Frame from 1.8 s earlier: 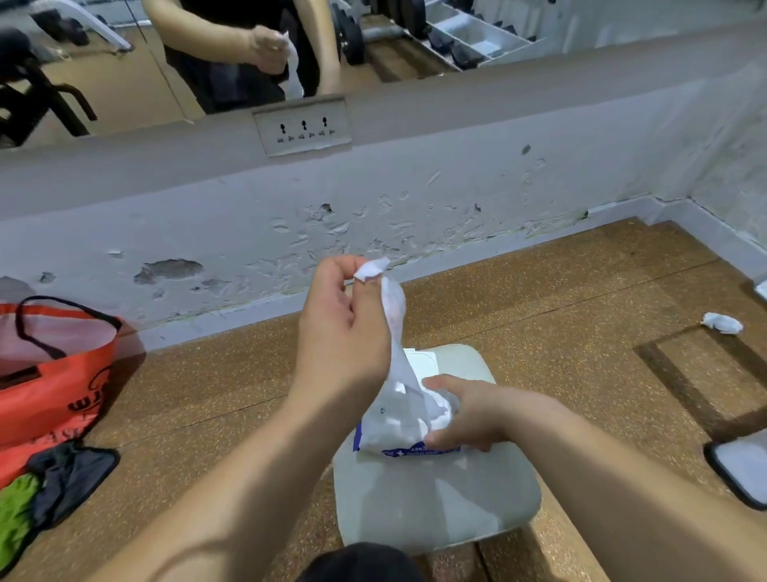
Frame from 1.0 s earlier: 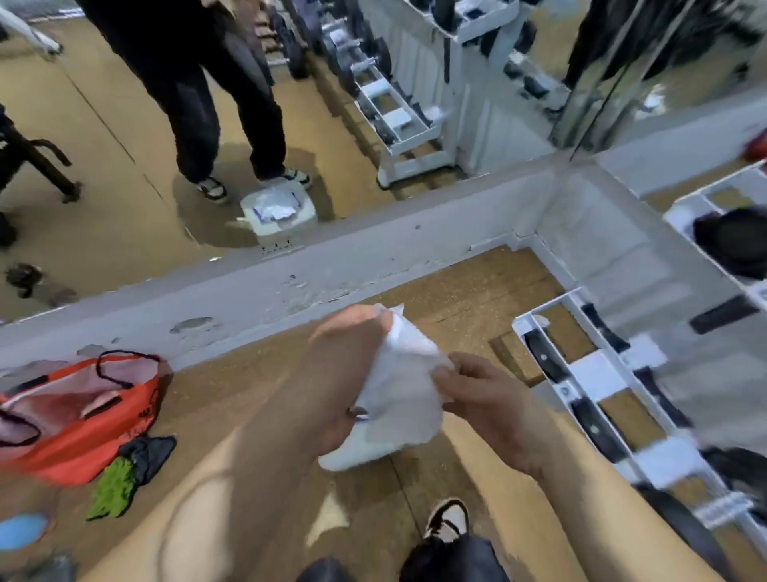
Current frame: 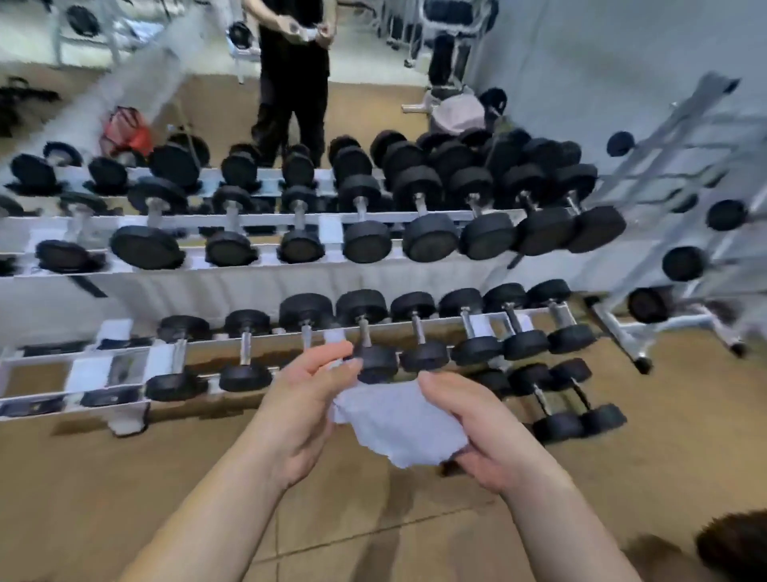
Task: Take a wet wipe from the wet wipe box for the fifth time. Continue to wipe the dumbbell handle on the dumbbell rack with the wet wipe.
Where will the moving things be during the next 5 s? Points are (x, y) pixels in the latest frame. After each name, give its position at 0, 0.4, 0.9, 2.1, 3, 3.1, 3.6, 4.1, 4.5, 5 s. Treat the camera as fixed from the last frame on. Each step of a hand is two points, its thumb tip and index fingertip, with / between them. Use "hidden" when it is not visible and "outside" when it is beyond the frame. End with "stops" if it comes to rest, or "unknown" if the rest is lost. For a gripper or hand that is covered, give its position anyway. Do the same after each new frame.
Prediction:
white wet wipe: (401, 420) (549, 361) (675, 290) (603, 312) (571, 319) stops
left hand: (359, 366)/(357, 350) (559, 317)/(565, 310) (700, 259)/(703, 257) (579, 306)/(583, 297) (568, 305)/(564, 308) (569, 305)/(562, 308) (576, 320)/(576, 322) (575, 319)/(574, 319) (584, 328)/(582, 327) (559, 320)/(564, 316)
right hand: (417, 373)/(402, 402) (570, 359)/(552, 375) (689, 293)/(630, 294) (618, 311)/(614, 306) (583, 319)/(583, 320) (578, 317)/(577, 319) (578, 319)/(577, 322) (577, 315)/(574, 317) (576, 316)/(574, 317) (577, 321)/(573, 321)

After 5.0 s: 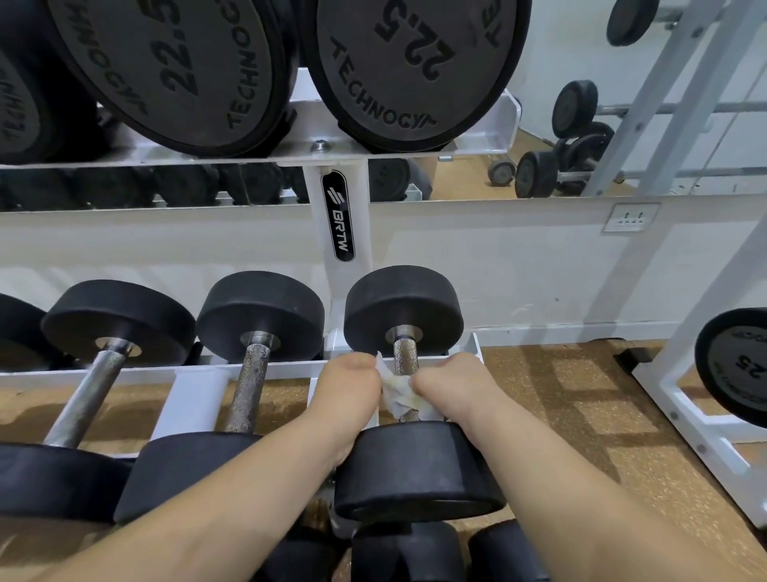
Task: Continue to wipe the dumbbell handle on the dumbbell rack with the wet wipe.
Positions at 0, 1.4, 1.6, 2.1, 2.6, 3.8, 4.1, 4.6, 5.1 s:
white wet wipe: (400, 391) (412, 369) (413, 379) (423, 388) (421, 389) (387, 374) (405, 363) (409, 363) (400, 381)
left hand: (373, 378)/(389, 366) (401, 337)/(406, 324) (394, 339)/(393, 326) (418, 330)/(410, 340) (432, 351)/(423, 370) (389, 326)/(387, 364) (386, 347)/(393, 359) (415, 364)/(397, 382) (378, 369)/(383, 366)
right hand: (419, 384)/(422, 384) (437, 374)/(436, 387) (450, 365)/(444, 373) (449, 372)/(448, 382) (448, 370)/(443, 381) (436, 370)/(435, 365) (447, 356)/(429, 335) (431, 365)/(403, 333) (446, 351)/(451, 345)

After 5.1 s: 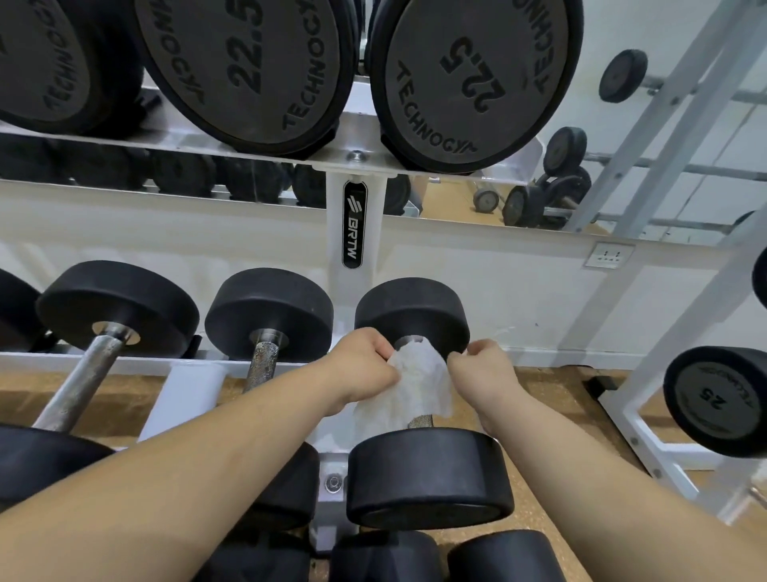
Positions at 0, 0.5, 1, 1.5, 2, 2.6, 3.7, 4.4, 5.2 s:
white wet wipe: (410, 388) (398, 399) (410, 393) (412, 387) (415, 402) (416, 400) (424, 375) (444, 368) (430, 389)
left hand: (391, 375)/(396, 372) (357, 385)/(352, 393) (373, 398)/(380, 398) (371, 398)/(379, 396) (372, 397)/(380, 390) (369, 400)/(378, 394) (407, 355)/(411, 361) (403, 384)/(439, 370) (376, 416)/(429, 431)
right hand: (455, 363)/(459, 358) (390, 344)/(400, 353) (396, 358)/(395, 369) (397, 353)/(393, 365) (402, 417)/(399, 426) (403, 412)/(413, 417) (448, 336)/(435, 344) (458, 375)/(449, 367) (460, 386)/(455, 371)

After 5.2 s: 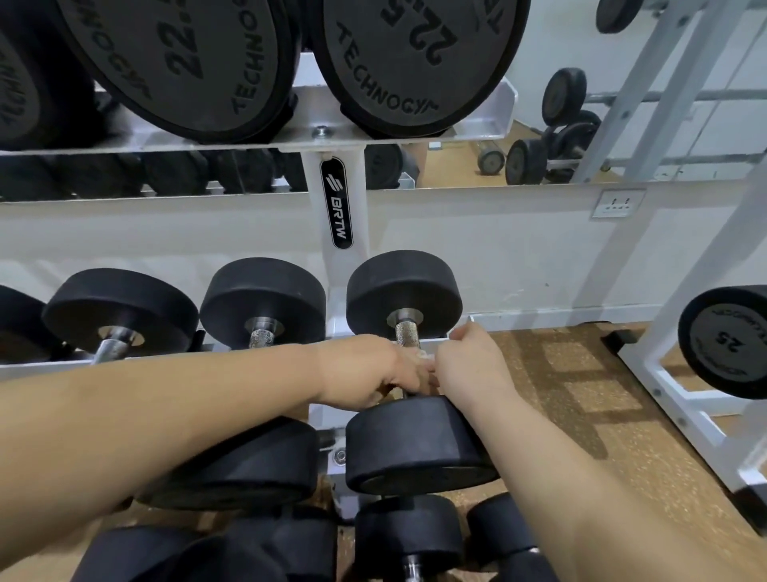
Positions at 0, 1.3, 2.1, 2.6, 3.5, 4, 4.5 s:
white wet wipe: (424, 360) hidden hidden hidden outside (519, 563) outside
left hand: (373, 391)/(427, 401) (409, 406)/(416, 411) (411, 359)/(419, 373) (414, 393)/(408, 404) (614, 539)/(614, 545) (543, 574)/(532, 574) outside
right hand: (451, 355)/(446, 340) (454, 353)/(441, 353) (441, 363)/(441, 365) (442, 349)/(442, 353) (598, 530)/(600, 551) (543, 559)/(538, 550) outside/(555, 572)

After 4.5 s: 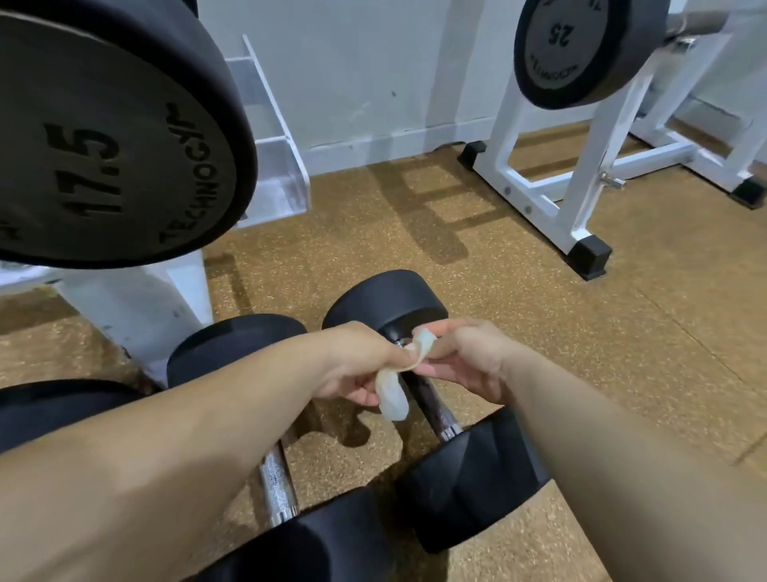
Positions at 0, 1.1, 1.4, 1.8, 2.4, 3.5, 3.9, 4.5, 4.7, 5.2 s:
white wet wipe: (401, 372) (424, 386) (433, 375) (427, 357) (427, 372) (427, 342) (425, 400) (424, 382) (424, 383) (440, 396)
left hand: (419, 359)/(410, 368) (403, 392)/(405, 395) (435, 339)/(434, 364) (412, 335)/(410, 339) (408, 355)/(411, 340) (407, 332)/(414, 321) (431, 374)/(421, 376) (397, 379)/(390, 389) (398, 367)/(388, 375) (421, 340)/(403, 356)
right hand: (426, 364)/(412, 341) (457, 354)/(431, 342) (431, 339)/(424, 334) (453, 325)/(437, 326) (450, 350)/(436, 333) (451, 333)/(446, 320) (455, 391)/(454, 381) (435, 366)/(443, 361) (446, 373)/(443, 369) (463, 368)/(459, 379)

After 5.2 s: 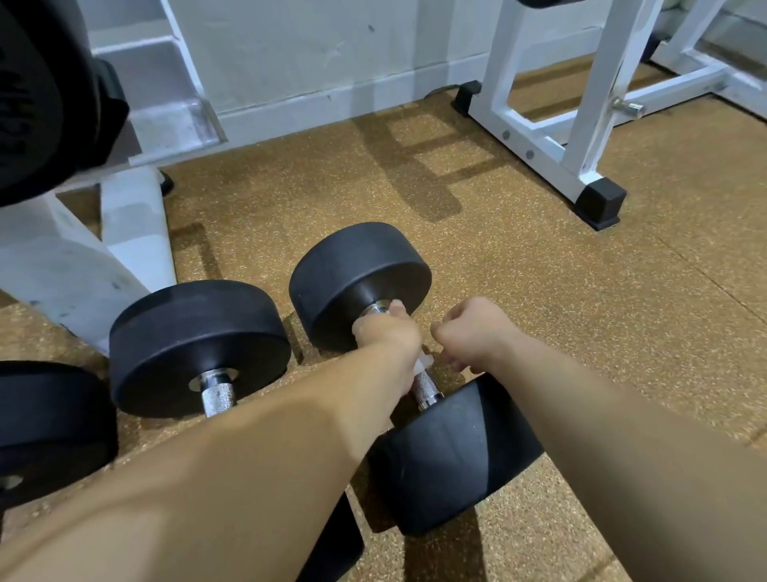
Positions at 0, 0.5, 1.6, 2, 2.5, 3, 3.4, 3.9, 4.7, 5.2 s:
white wet wipe: (422, 362) (410, 356) (418, 358) (410, 367) (419, 358) (410, 362) (401, 356) (422, 390) (409, 312) (390, 325)
left hand: (398, 302)/(381, 321) (400, 305)/(405, 328) (394, 298)/(381, 320) (453, 385)/(442, 407) (419, 342)/(419, 336) (431, 386)/(435, 372) (439, 368)/(426, 366) (422, 347)/(425, 357) (384, 329)/(403, 323) (347, 357)/(360, 363)
right hand: (445, 330)/(443, 343) (426, 320)/(433, 350) (439, 302)/(443, 334) (427, 315)/(439, 352) (439, 300)/(443, 335) (436, 303)/(445, 337) (437, 301)/(439, 339) (434, 301)/(435, 338) (415, 285)/(406, 300) (382, 321)/(371, 333)

